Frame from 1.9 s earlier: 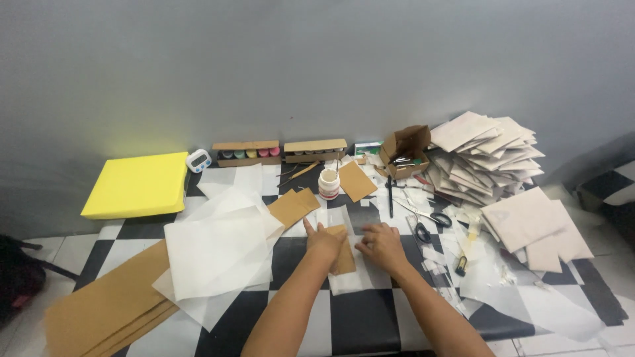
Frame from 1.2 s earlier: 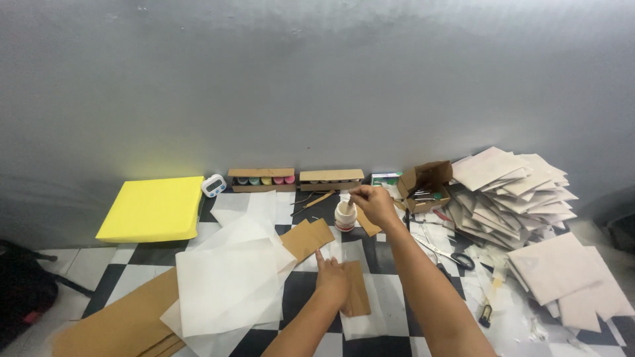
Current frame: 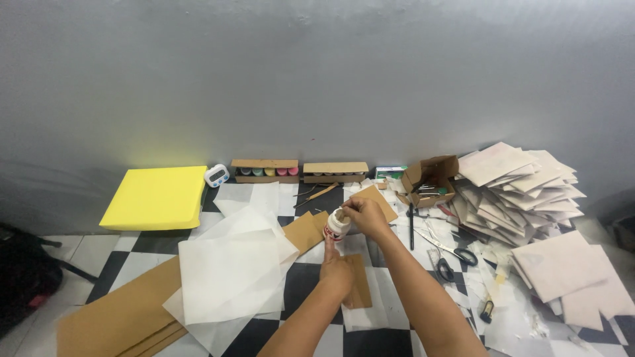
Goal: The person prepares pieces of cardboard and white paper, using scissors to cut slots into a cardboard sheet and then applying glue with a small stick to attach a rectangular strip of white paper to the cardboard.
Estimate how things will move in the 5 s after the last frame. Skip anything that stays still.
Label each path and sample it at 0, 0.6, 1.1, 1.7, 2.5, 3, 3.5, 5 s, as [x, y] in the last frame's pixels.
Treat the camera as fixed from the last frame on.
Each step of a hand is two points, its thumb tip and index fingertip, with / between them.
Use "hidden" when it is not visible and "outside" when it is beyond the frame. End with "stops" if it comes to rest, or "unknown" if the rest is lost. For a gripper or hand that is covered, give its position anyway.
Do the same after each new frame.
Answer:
white glue jar: [337, 225] [352, 205] [357, 207] stops
small glue spreading stick: [343, 212] [368, 207] [389, 203] [384, 259] [383, 257] [384, 264] [384, 260] [371, 257]
left hand: [351, 309]/[347, 258] [344, 284]/[349, 260] [339, 294]/[350, 259] [350, 292]/[368, 263] [350, 292]/[370, 264] [349, 294]/[370, 261] [350, 305]/[366, 261] [356, 290]/[360, 259]
right hand: [344, 209]/[343, 211] [354, 192]/[351, 189] [412, 196]/[410, 195] [400, 250]/[402, 245] [398, 258]/[396, 253] [402, 270]/[395, 263] [402, 264]/[394, 259] [382, 271]/[377, 266]

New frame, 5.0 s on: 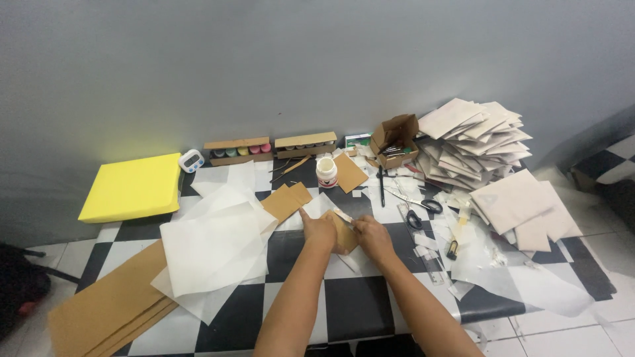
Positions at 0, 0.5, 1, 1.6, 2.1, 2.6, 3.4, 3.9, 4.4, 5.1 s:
small glue spreading stick: [344, 217] [363, 232] [364, 227] [345, 218] [360, 233] [362, 220] [366, 238] [350, 217] [352, 216] [382, 249]
left hand: [328, 242]/[331, 216] [340, 250]/[328, 219] [340, 251]/[329, 219] [326, 242]/[329, 217] [338, 247]/[329, 219] [341, 251]/[328, 219] [341, 248]/[330, 219] [335, 245]/[329, 218] [337, 247]/[329, 219] [344, 250]/[323, 218]
right hand: [355, 228]/[351, 225] [373, 244]/[371, 246] [379, 236]/[376, 229] [357, 230]/[355, 231] [373, 245]/[370, 247] [378, 230]/[371, 224] [384, 252]/[378, 249] [365, 228]/[359, 225] [368, 227]/[363, 226] [402, 258]/[395, 258]

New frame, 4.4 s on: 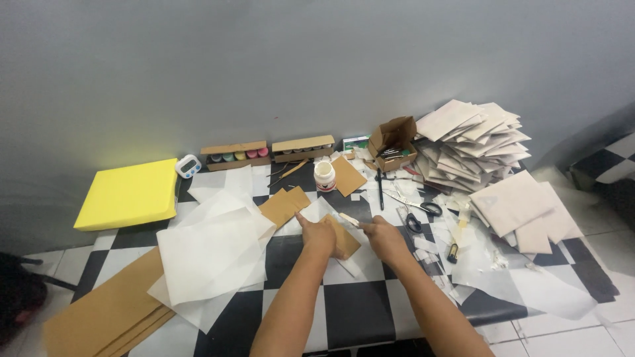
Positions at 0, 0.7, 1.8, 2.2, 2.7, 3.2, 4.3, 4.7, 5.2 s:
small glue spreading stick: [351, 220] [383, 253] [362, 197] [341, 172] [350, 176] [369, 177] [332, 225] [329, 229] [363, 226]
left hand: [337, 252]/[329, 223] [344, 254]/[323, 222] [328, 199]/[302, 181] [340, 184]/[326, 165] [339, 185]/[325, 166] [320, 188]/[301, 169] [338, 260]/[320, 239] [341, 257]/[319, 231] [340, 261]/[324, 224]
right hand: [368, 231]/[363, 229] [402, 262]/[395, 261] [377, 192]/[377, 187] [347, 173]/[347, 170] [369, 174]/[369, 171] [388, 183]/[389, 183] [350, 225]/[353, 219] [349, 229]/[351, 223] [380, 233]/[382, 227]

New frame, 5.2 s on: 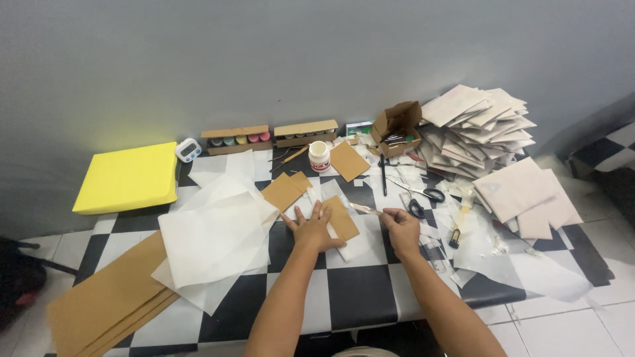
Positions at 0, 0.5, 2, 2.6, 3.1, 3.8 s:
small glue spreading stick: [365, 209] [367, 221] [366, 225] [361, 223] [357, 207] [368, 237]
right hand: [382, 217]/[384, 211] [382, 227]/[381, 221] [382, 240]/[377, 237] [374, 238]/[370, 237] [368, 221]/[365, 219] [381, 255]/[376, 249]

